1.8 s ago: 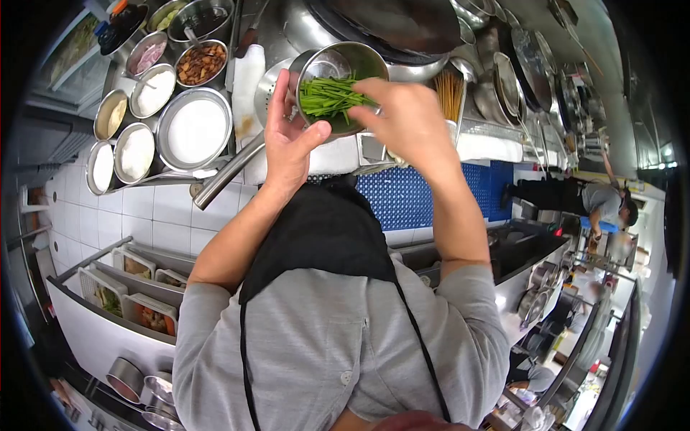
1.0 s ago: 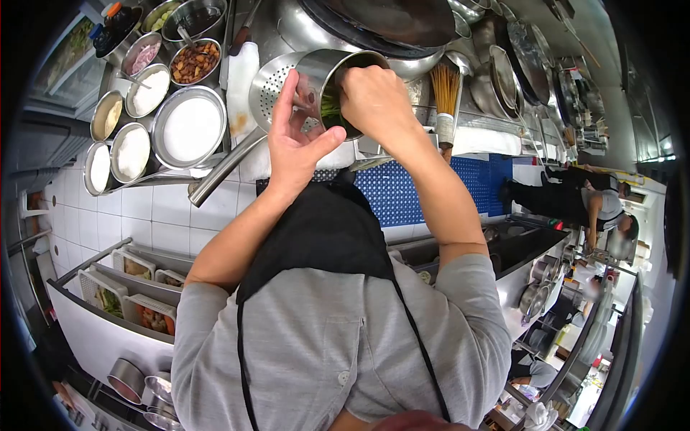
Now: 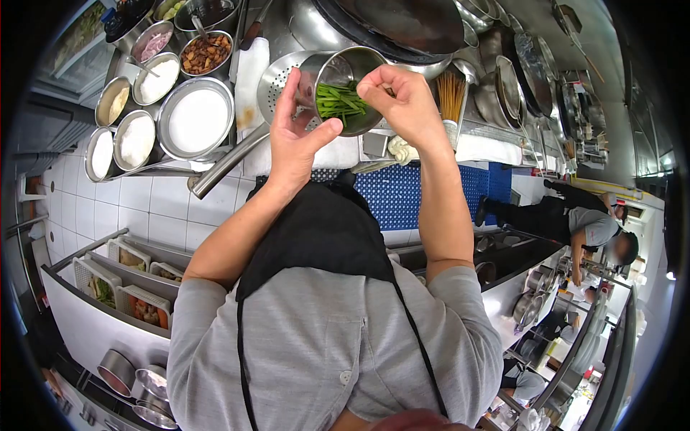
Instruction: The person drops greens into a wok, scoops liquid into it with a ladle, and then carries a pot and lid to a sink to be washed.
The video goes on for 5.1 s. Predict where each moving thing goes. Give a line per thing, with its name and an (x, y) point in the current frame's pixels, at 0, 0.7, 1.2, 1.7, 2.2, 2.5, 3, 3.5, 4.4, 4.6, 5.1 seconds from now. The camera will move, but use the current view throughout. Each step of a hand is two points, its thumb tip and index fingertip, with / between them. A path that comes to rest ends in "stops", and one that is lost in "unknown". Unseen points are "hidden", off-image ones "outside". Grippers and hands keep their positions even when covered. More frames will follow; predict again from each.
steel bowl of cut greens: (345, 91) (343, 91) (344, 87) (346, 86) (349, 86) (346, 84) (337, 85) (336, 88) (355, 89) (383, 100) (482, 142)
small pinch of green stalks: (386, 89) hidden hidden hidden (429, 105) hidden hidden hidden (368, 80) (413, 82) (530, 173)
left hand: (341, 124)/(298, 72) (346, 130)/(298, 71) (339, 118)/(299, 69) (332, 116)/(300, 69) (333, 114)/(302, 68) (333, 112)/(297, 68) (339, 119)/(293, 65) (332, 119)/(290, 70) (340, 113)/(313, 74) (360, 112)/(346, 82) (478, 126)/(464, 121)
right hand: (365, 88)/(366, 94) (351, 103)/(356, 102) (363, 78)/(362, 79) (438, 73)/(432, 84) (428, 82)/(421, 70) (418, 68)/(403, 60) (360, 98)/(361, 97) (353, 93)/(357, 92) (381, 90)/(382, 93) (422, 94)/(417, 101) (539, 171)/(531, 183)

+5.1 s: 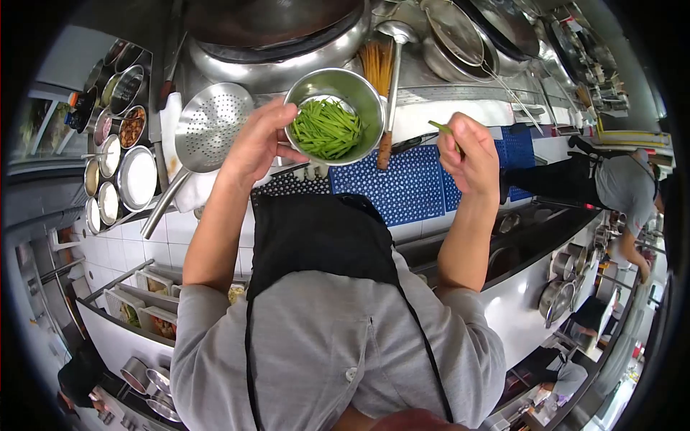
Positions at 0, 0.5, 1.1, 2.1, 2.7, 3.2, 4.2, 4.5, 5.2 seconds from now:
steel bowl of cut greens: (335, 116) (386, 105) (331, 17) outside (390, 0) (278, 88) (119, 148) (90, 165) (73, 156)
small pinch of green stalks: (443, 129) (457, 102) hidden hidden hidden hidden hidden hidden hidden
left hand: (292, 105)/(309, 101) (345, 103)/(350, 87) (280, 44)/(287, 36) outside/(346, 2) (374, 24)/(350, 23) (273, 125)/(245, 115) (122, 176)/(116, 178) (91, 185)/(95, 194) (72, 165)/(71, 165)
right hand: (458, 121)/(452, 145) (466, 107)/(465, 103) outside outside outside outside (128, 110)/(129, 109) (96, 137)/(99, 129) (158, 115)/(167, 110)

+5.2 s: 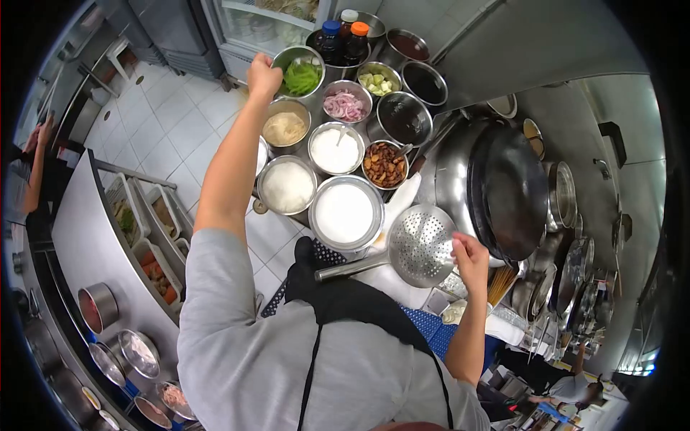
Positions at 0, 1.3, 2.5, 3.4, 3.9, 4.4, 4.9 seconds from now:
steel bowl of cut greens: (299, 73) (310, 82) stops
steel ladle with wooden grip: (503, 291) (503, 291) (540, 290) (582, 198) (581, 223) (584, 202) (578, 221)
left hand: (275, 69)/(271, 65) (312, 60)/(303, 37) (511, 299)/(516, 288) (401, 343)/(395, 337) (380, 354)/(382, 356) (386, 311)/(384, 308) (375, 342)/(374, 345)
right hand: (456, 241)/(454, 236) (477, 281)/(466, 293) (513, 333)/(518, 327) (599, 220)/(599, 222) (583, 252)/(583, 255) (599, 229)/(598, 231) (577, 266)/(579, 259)

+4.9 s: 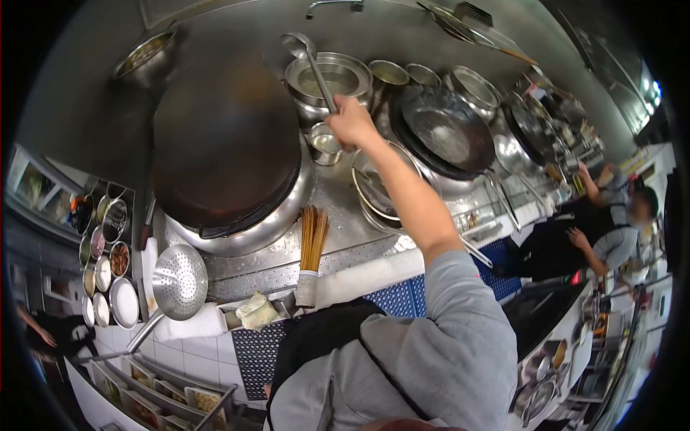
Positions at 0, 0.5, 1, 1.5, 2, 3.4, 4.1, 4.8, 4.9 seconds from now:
steel ladle with wooden grip: (318, 80) (336, 209) (339, 97) (357, 95) (411, 104) (332, 108) (327, 234) (323, 272) (323, 272)
left hand: (275, 375)/(278, 378) (249, 338)/(251, 340) (244, 361)/(247, 362) (282, 394)/(286, 396) (263, 342)/(262, 338) (214, 257)/(202, 234) (217, 258)/(213, 235) (237, 363)/(244, 351) (233, 375)/(236, 359)
right hand: (333, 119)/(335, 108) (338, 272)/(350, 242) (350, 132)/(350, 123) (376, 94)/(366, 93) (432, 120)/(427, 123) (354, 121)/(332, 123) (322, 299)/(327, 277) (343, 380)/(342, 383) (342, 381)/(340, 384)

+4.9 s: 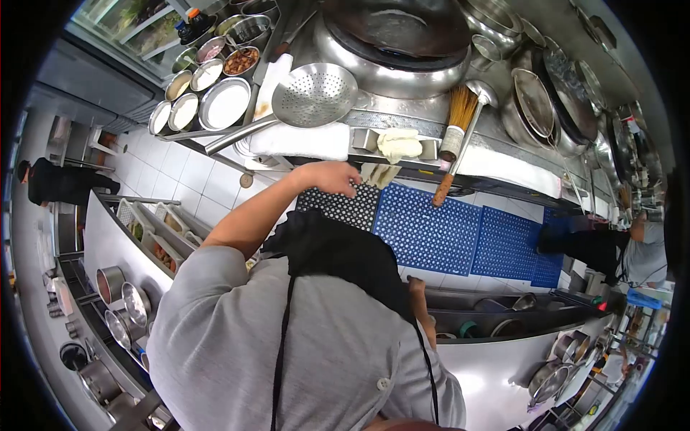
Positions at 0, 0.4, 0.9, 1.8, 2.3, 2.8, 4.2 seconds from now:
pale yellow hanging towel: (378, 175) (378, 175) (381, 203) (364, 190) (363, 176) (374, 182) (372, 183)
left hand: (353, 196)/(358, 183) (321, 188)/(329, 179) (356, 183)/(357, 184) (371, 177)/(374, 188) (370, 168)/(388, 170) (375, 185)/(388, 190) (356, 197)/(366, 196)
right hand: (412, 275)/(408, 279) (389, 173)/(401, 167) (366, 204)/(367, 207) (334, 193)/(342, 186) (347, 181)/(358, 177) (380, 189)/(377, 174) (371, 202)/(369, 201)

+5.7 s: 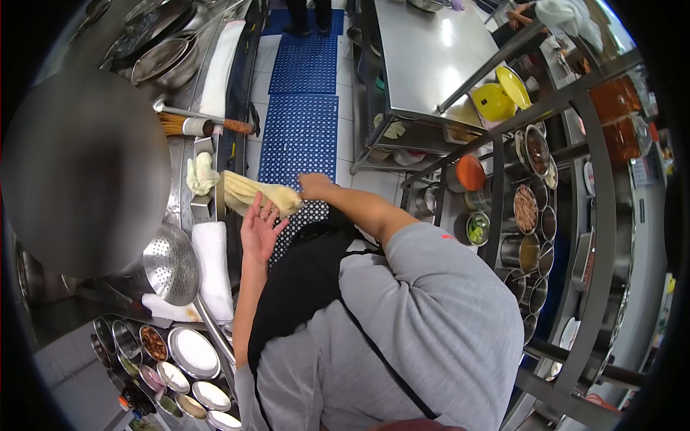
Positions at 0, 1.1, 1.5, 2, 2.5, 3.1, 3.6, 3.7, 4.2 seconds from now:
pale yellow hanging towel: (261, 195) (235, 196) (235, 196) (235, 196) (235, 196) (235, 196) hidden hidden hidden
left hand: (253, 208)/(263, 196) (282, 236)/(278, 234) (285, 260)/(282, 261) (303, 311)/(301, 313) (346, 282)/(345, 284) (368, 256)/(365, 263) (372, 276)/(369, 282) (368, 279)/(365, 285) (329, 318)/(327, 320)
right hand: (297, 195)/(303, 184) (326, 183)/(328, 179) (315, 164)/(320, 164) (274, 230)/(270, 228) (255, 250)/(254, 249) (269, 230)/(269, 225) (275, 255)/(271, 251) (282, 263)/(277, 260) (311, 338)/(310, 334)

